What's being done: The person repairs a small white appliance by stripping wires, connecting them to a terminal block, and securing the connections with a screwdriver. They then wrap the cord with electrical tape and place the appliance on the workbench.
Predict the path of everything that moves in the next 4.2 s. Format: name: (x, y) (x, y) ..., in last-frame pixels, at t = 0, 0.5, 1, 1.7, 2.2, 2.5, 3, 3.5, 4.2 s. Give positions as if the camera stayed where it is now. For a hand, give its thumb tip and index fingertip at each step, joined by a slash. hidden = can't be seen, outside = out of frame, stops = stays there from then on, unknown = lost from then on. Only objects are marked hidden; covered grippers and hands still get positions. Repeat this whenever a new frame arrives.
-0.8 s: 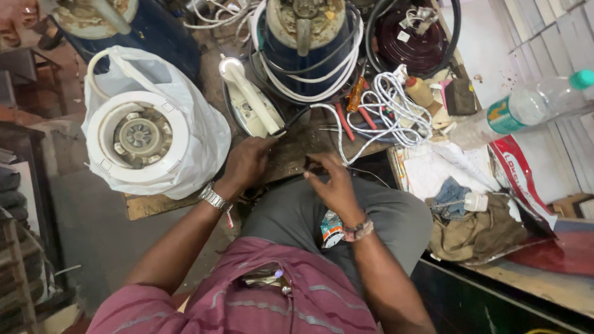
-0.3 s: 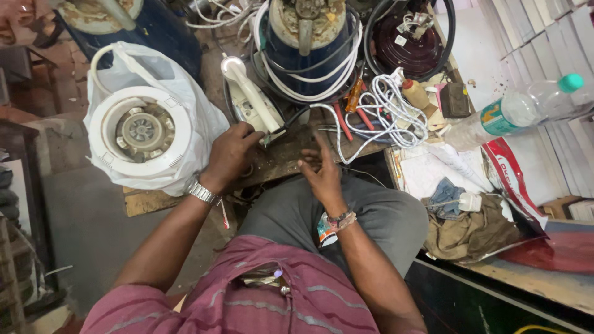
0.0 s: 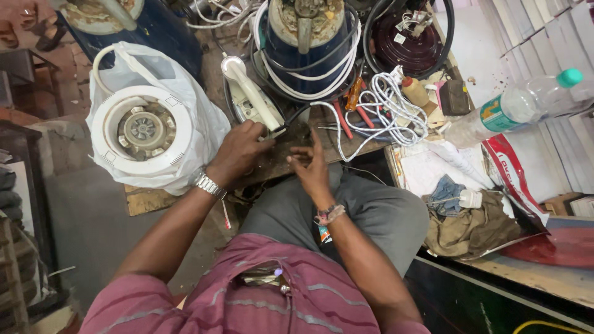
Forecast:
small black plastic cover piece: (303, 158) (299, 136) (297, 137) (296, 133) (294, 125) (292, 124) (293, 125) (289, 128) hidden
left hand: (263, 150)/(274, 143) (277, 138)/(280, 131) (271, 137)/(278, 135) (280, 134)/(284, 133) (276, 137)/(284, 132) (279, 137)/(285, 132) (282, 138)/(285, 130) stops
right hand: (287, 157)/(313, 125) (289, 140)/(301, 115) (301, 145)/(302, 129) (297, 142)/(301, 128) (291, 132)/(297, 116) (284, 131)/(296, 112) (286, 135)/(295, 116) (294, 131)/(291, 131) (289, 139)/(289, 132)

